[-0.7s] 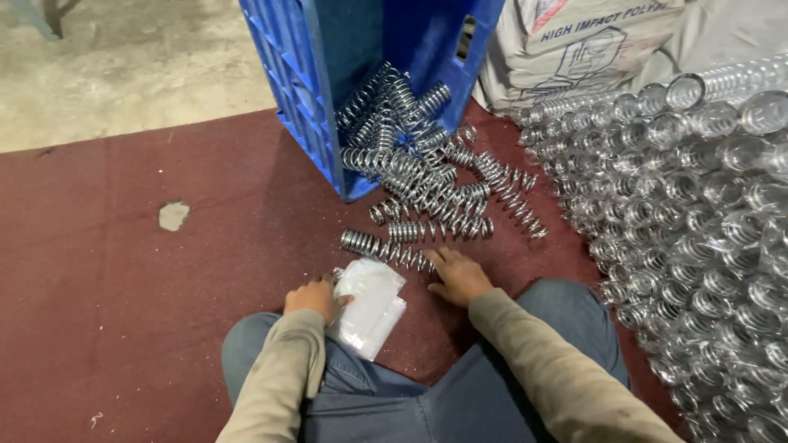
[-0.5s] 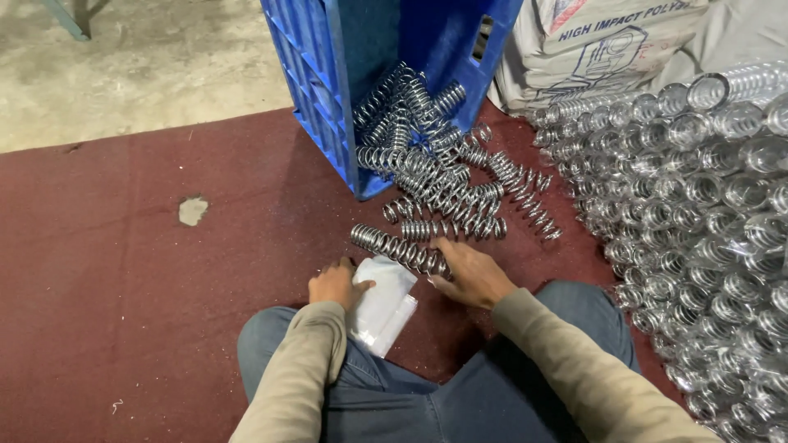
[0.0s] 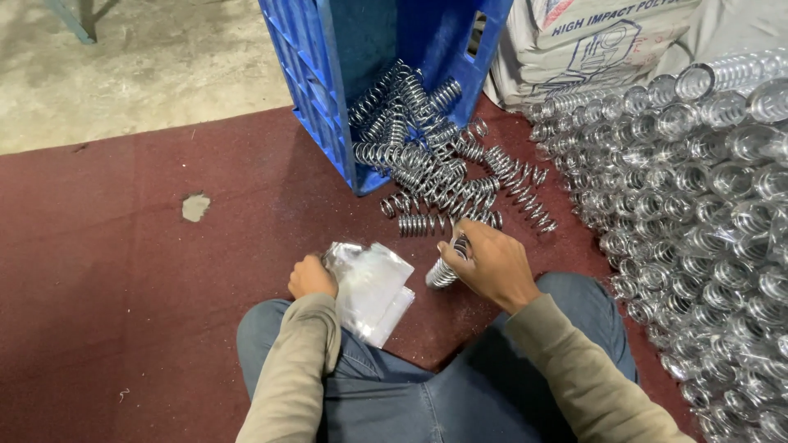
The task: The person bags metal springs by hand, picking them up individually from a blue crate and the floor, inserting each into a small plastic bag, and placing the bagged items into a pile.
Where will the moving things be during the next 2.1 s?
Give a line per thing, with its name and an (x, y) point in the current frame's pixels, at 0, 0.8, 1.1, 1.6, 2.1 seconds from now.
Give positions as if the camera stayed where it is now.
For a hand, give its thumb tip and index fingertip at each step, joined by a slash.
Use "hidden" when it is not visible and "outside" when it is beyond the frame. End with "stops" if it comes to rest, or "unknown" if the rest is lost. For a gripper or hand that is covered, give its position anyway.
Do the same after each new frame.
clear plastic bag: (362, 283) (378, 286) (421, 320) (447, 384) (438, 329)
left hand: (319, 268)/(320, 263) (396, 247)/(380, 258) (408, 286)/(386, 316) (456, 348)/(464, 351) (419, 251)/(423, 265)
right hand: (440, 246)/(458, 244) (408, 283)/(416, 219) (449, 254)/(441, 266) (467, 300)/(466, 316) (449, 242)/(443, 251)

